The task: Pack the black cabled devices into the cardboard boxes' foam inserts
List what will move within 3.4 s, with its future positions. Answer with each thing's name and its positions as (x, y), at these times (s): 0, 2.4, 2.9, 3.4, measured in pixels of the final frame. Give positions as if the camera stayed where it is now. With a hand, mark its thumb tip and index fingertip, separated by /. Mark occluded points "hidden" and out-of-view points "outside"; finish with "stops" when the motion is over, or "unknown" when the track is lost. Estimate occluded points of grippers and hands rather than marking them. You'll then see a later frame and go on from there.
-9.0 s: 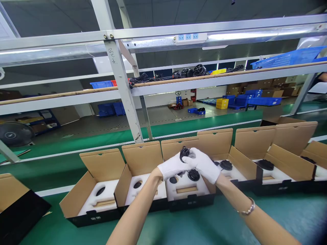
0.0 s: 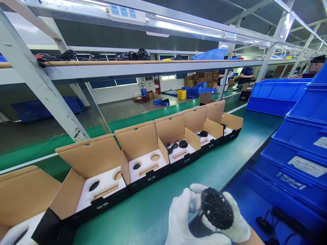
black round device with cable: (217, 208) hidden hidden (145, 147)
open cardboard box with foam insert: (202, 135) (202, 135) (186, 124) (167, 112)
right hand: (225, 191)/(194, 188) (210, 148)/(206, 136) unknown

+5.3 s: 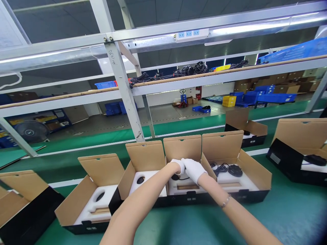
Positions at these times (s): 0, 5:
black round device with cable: (190, 174) (194, 143)
right hand: (185, 168)/(182, 163) (199, 153)/(197, 149)

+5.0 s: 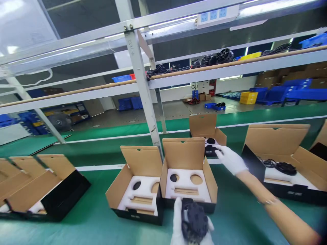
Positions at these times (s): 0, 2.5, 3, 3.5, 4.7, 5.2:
black round device with cable: hidden outside (187, 169) (210, 184) (219, 190) (219, 188)
open cardboard box with foam insert: (188, 184) (188, 184) (188, 184) (205, 192) (209, 196) (209, 196)
right hand: (217, 152)/(214, 148) outside (189, 173)/(187, 168) (213, 188)/(211, 185) (208, 174)/(202, 157) (215, 163)/(213, 164)

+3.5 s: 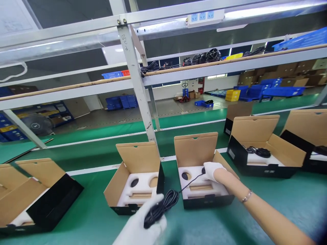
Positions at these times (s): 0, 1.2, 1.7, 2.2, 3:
black round device with cable: (205, 171) (214, 173) (213, 173) (211, 173) (201, 173)
left hand: (164, 211)/(163, 194) (205, 171)/(205, 167) (188, 143)/(187, 142) (202, 159)/(197, 158) (188, 188)/(190, 172)
right hand: (207, 175)/(206, 174) (204, 161)/(198, 147) (209, 152)/(207, 154) unknown

